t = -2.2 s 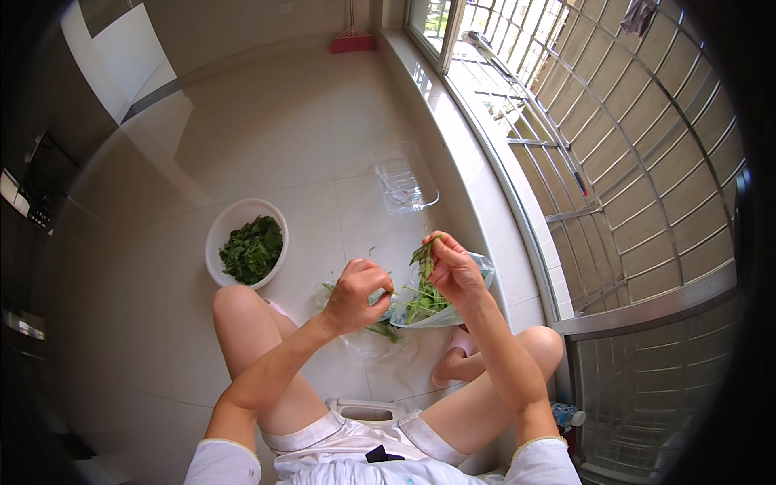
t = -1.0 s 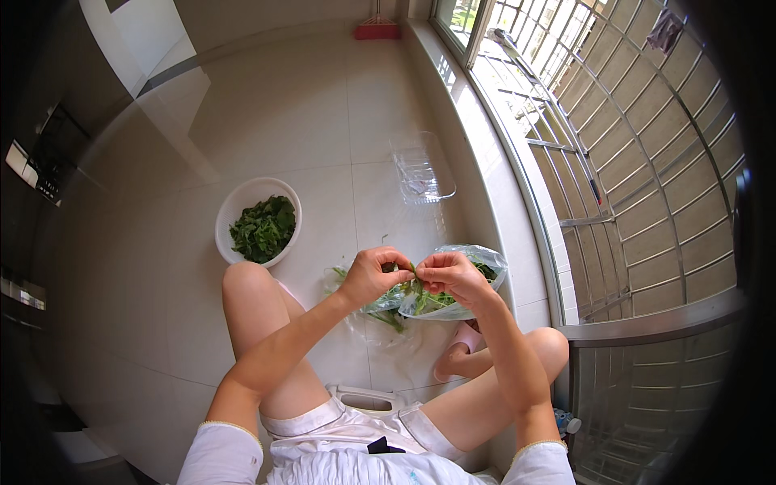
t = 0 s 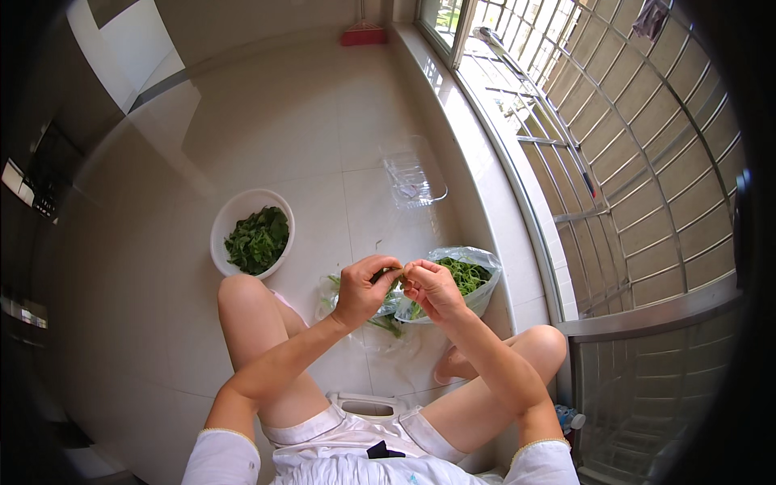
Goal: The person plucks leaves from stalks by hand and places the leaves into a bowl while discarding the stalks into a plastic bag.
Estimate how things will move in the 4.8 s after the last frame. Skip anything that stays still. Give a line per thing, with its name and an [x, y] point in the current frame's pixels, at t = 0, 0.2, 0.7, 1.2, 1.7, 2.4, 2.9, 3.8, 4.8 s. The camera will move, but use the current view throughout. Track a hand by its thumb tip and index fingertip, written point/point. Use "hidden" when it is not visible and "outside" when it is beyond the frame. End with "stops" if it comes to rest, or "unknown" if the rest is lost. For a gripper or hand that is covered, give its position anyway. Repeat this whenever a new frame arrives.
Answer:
leafy green vegetable sprig: [399, 276] [400, 270] [391, 260] [403, 280] [397, 278] [395, 269] [408, 282] [413, 279] [395, 267]
left hand: [396, 272]/[397, 267] [395, 269]/[397, 264] [380, 257]/[382, 253] [401, 270]/[399, 268] [397, 267]/[393, 266] [388, 255]/[384, 255] [406, 271]/[404, 269] [400, 265]/[397, 263] [391, 261]/[393, 264]
right hand: [408, 270]/[408, 273] [409, 269]/[409, 272] [451, 269]/[451, 267] [424, 266]/[424, 263] [408, 283]/[411, 280] [453, 270]/[449, 267] [416, 277]/[414, 271] [442, 247]/[438, 243] [461, 224]/[454, 220]

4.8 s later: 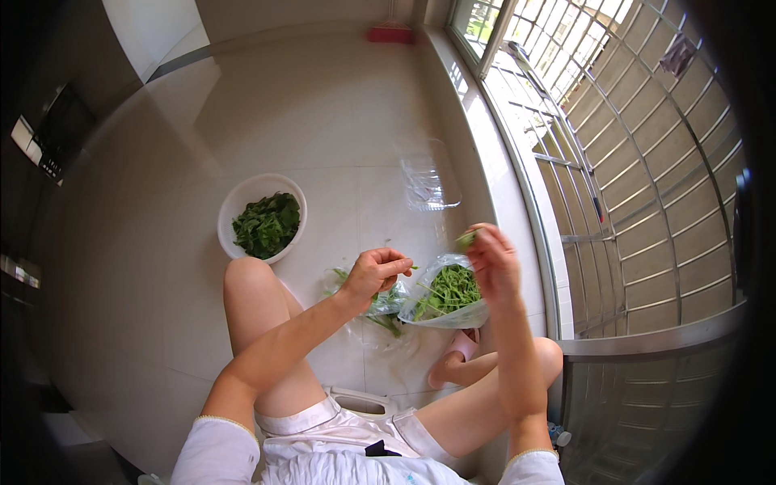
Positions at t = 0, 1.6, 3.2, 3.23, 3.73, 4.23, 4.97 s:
leafy green vegetable sprig: [411, 268] [418, 267] [326, 258] [313, 251] [350, 268] [404, 292] [418, 301]
left hand: [408, 262]/[409, 265] [421, 270]/[417, 266] [330, 235]/[332, 236] [315, 227]/[317, 228] [328, 225]/[358, 240] [405, 260]/[413, 264] [417, 287]/[415, 282]
right hand: [481, 235]/[475, 229] [432, 265]/[430, 265] [434, 287]/[433, 286] [440, 285]/[438, 283] [475, 286]/[473, 288] [412, 293]/[415, 286] [422, 288]/[424, 287]

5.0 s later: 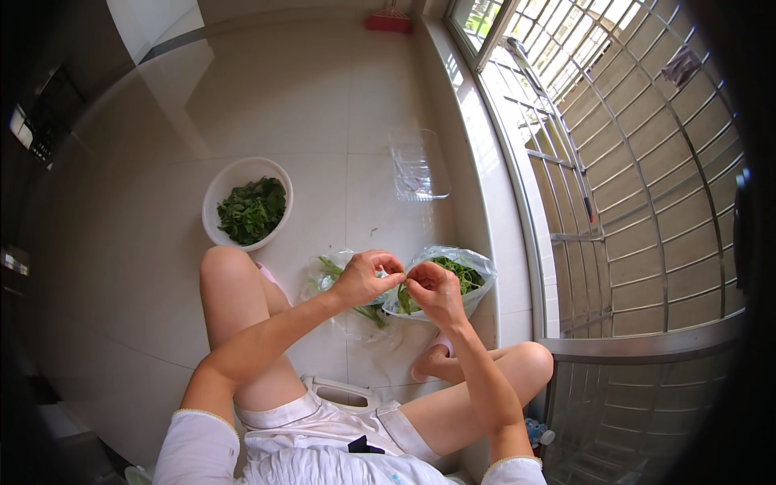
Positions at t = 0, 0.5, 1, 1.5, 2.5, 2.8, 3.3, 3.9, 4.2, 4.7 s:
leafy green vegetable sprig: [404, 292] [408, 291] [422, 299] [413, 292] [406, 292] [410, 291] [414, 284] [407, 291] stops
right hand: [408, 279]/[410, 279] [416, 273]/[411, 274] [421, 282]/[414, 283] [461, 279]/[454, 274] [414, 279]/[416, 277] [422, 276]/[421, 275] [435, 269]/[431, 270] [423, 277]/[419, 271] [411, 283]/[409, 277] [417, 281]/[417, 280]

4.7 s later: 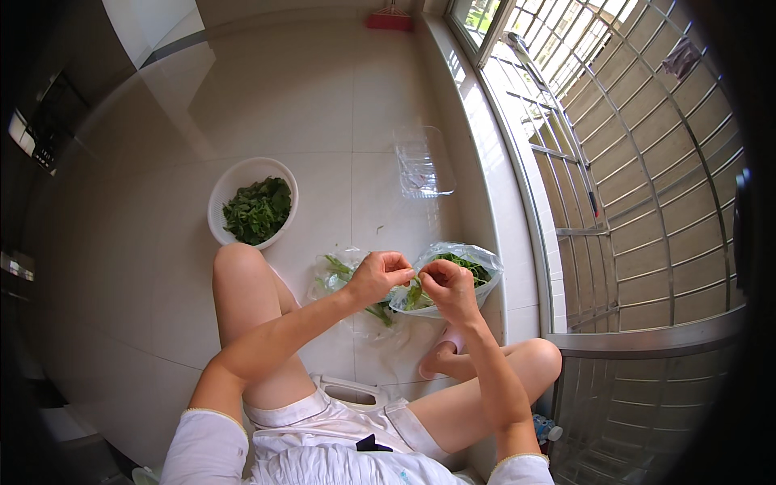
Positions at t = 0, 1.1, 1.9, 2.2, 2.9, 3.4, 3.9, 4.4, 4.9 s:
leafy green vegetable sprig: [413, 290] [413, 288] [414, 282] [432, 271] [459, 261] [435, 268] [431, 271] [426, 272] [427, 278]
left hand: [412, 272]/[410, 277] [410, 268]/[407, 272] [409, 265]/[406, 268] [408, 270]/[406, 271] [438, 257]/[438, 250] [432, 270]/[426, 266] [423, 269]/[422, 260] stops
right hand: [424, 277]/[423, 276] [419, 276]/[419, 271] [428, 266]/[422, 263] [455, 257]/[449, 250] [477, 253]/[473, 247] [446, 265]/[443, 260] [440, 269]/[438, 271] [434, 266]/[432, 272] [434, 267]/[432, 274]

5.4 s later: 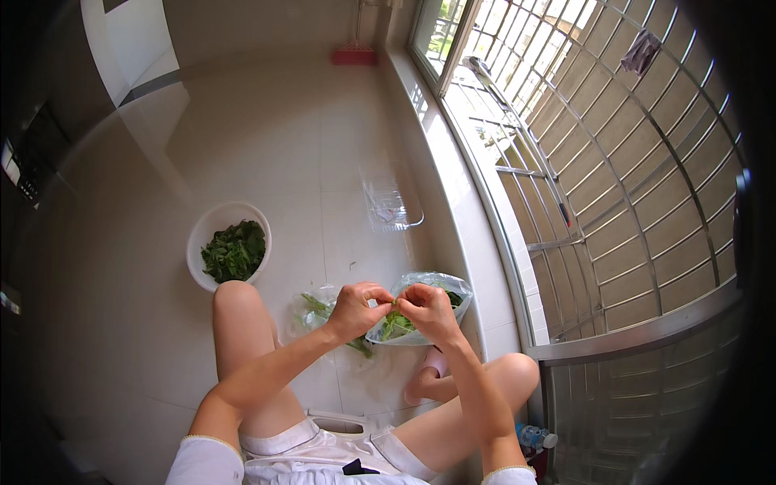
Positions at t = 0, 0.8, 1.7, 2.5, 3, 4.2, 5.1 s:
leafy green vegetable sprig: [394, 310] [399, 314] [391, 316] [413, 311] [411, 318] [397, 309] [388, 297]
left hand: [391, 305]/[390, 301] [397, 310]/[395, 303] [390, 305]/[394, 300] [403, 293]/[406, 287] [405, 316]/[412, 310] [388, 301]/[391, 301] [383, 295]/[385, 291]
right hand: [400, 301]/[401, 304] [404, 303]/[406, 309] [401, 314]/[403, 315] [424, 305]/[426, 306] [422, 308]/[422, 312] [403, 302]/[404, 296] [391, 293]/[392, 296]

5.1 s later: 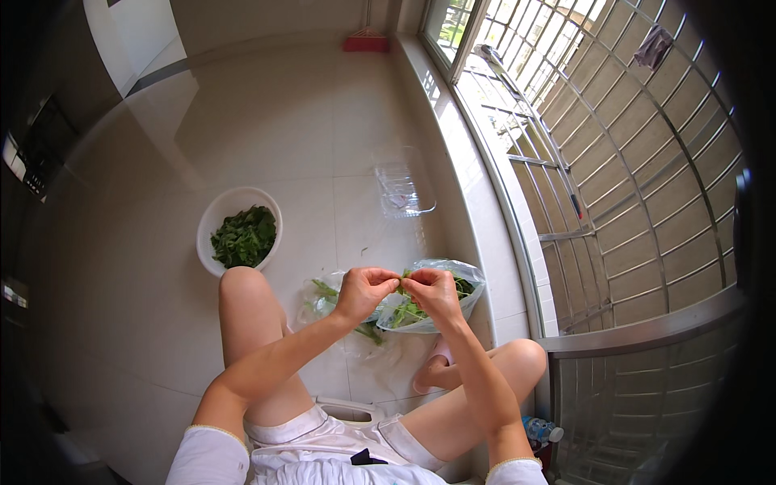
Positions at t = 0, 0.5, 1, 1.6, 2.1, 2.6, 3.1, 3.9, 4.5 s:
left hand: [396, 281]/[398, 278] [392, 283]/[393, 280] [392, 285]/[392, 280] [391, 274]/[394, 273] [395, 277]/[394, 276] [395, 273]/[398, 273] [374, 268]/[380, 267] [281, 226]/[286, 225] [283, 255]/[290, 252]
right hand: [404, 279]/[406, 283] [399, 279]/[400, 284] [400, 278]/[399, 281] [401, 276]/[404, 275] [402, 277]/[406, 276] [420, 278]/[416, 280] [463, 283]/[462, 282] [409, 297]/[406, 296] [383, 346]/[384, 343]

